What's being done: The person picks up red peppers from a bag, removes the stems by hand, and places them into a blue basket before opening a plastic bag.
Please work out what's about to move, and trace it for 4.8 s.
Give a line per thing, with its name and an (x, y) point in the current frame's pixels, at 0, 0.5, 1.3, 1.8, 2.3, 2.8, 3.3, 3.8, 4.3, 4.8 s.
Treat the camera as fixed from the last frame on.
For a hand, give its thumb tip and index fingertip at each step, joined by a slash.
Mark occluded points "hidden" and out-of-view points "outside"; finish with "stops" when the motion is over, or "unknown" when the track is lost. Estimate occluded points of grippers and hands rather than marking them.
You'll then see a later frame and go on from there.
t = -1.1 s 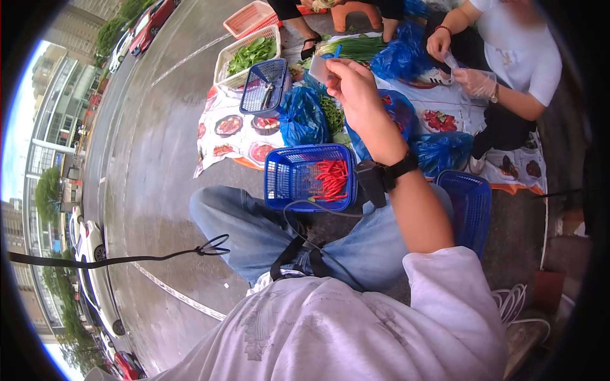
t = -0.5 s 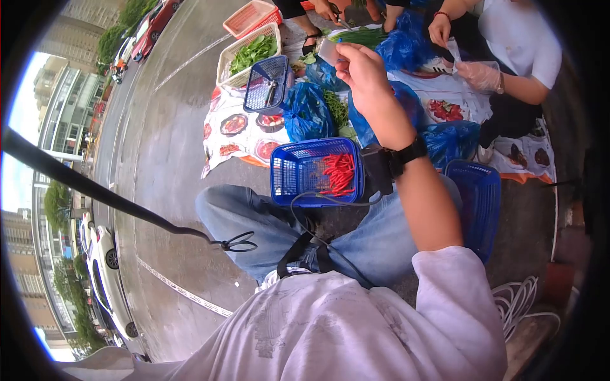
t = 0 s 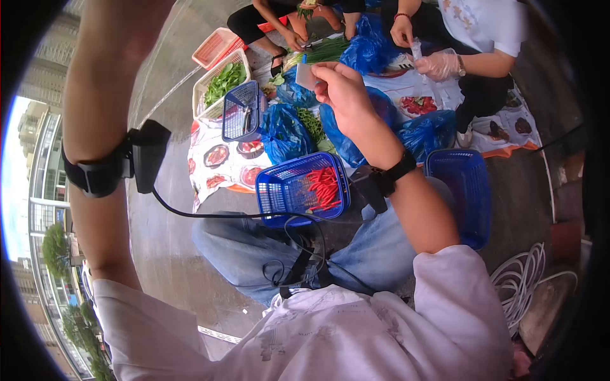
clear plastic glove: (306, 76) (277, 134) (276, 145) (279, 144) (283, 148) (275, 155) (267, 157) (283, 152) (280, 155) (276, 147)
left hand: outside (284, 148)/(274, 126) (272, 153)/(277, 139) (274, 154)/(280, 143) (283, 154)/(286, 154) (262, 143)/(263, 144) (247, 139)/(250, 135) (274, 150)/(268, 138) (279, 152)/(267, 139) (264, 145)/(257, 138)
right hand: (313, 68)/(312, 71) (279, 130)/(283, 123) (279, 150)/(275, 139) (282, 135)/(283, 130) (279, 136)/(285, 135) (291, 136)/(291, 130) (279, 158)/(282, 147) (288, 144)/(291, 145) (287, 139)/(291, 140) (300, 125)/(296, 129)

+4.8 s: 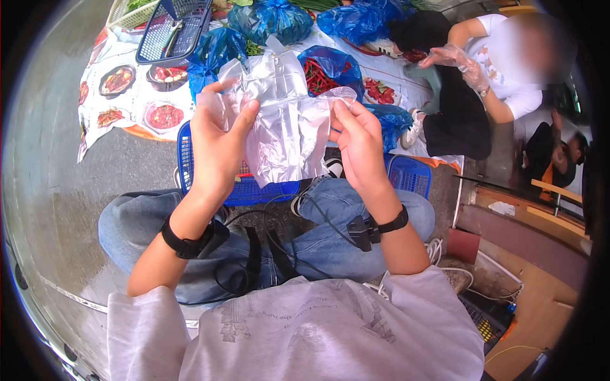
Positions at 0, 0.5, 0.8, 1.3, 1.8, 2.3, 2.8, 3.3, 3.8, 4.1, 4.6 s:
clear plastic glove: (278, 116) (270, 103) (277, 96) (257, 116) (290, 120) (287, 161) (279, 181) (275, 162) (276, 134) (235, 138) (210, 129)
clear plastic glove: hidden hidden hidden hidden hidden hidden hidden (308, 161) (307, 108) (302, 135) (313, 174)
left hand: (258, 105)/(240, 85) (246, 93)/(231, 93) (231, 89)/(226, 92) (215, 88)/(213, 85) (285, 159)/(282, 140) (286, 152)/(284, 148) (291, 152)/(289, 150) (268, 126)/(263, 128) (274, 129)/(265, 123) (233, 103)/(226, 103) (198, 83)/(192, 90)
right hand: (338, 102)/(320, 99) (320, 116)/(307, 122) (342, 103)/(324, 102) (374, 95)/(352, 92) (320, 117)/(314, 117) (297, 137)/(302, 138) (306, 136)/(302, 136) (316, 129)/(319, 131) (304, 132)/(332, 78) (363, 90)/(363, 87) (293, 141)/(303, 126)

